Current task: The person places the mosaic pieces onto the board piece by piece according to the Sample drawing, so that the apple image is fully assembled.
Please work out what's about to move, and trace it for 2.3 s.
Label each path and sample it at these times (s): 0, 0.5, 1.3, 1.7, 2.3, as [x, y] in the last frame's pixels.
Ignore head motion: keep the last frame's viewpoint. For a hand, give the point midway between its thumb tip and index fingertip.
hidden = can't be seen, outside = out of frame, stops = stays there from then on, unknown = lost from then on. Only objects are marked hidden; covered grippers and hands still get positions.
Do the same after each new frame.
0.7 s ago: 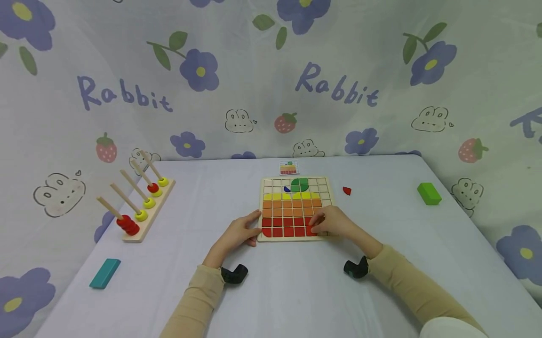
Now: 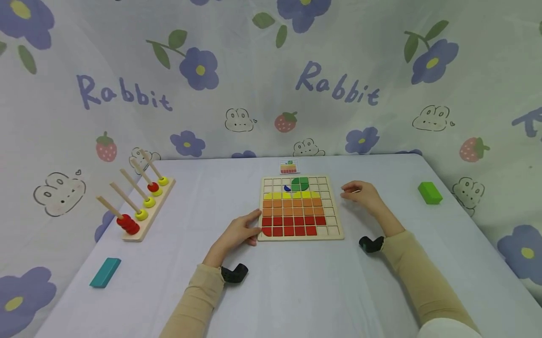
red quarter-circle mosaic piece: [347, 191] [347, 189] [330, 208] [322, 228] [321, 230]
right hand: [339, 193] [346, 189] [325, 207] [318, 226] [316, 230]

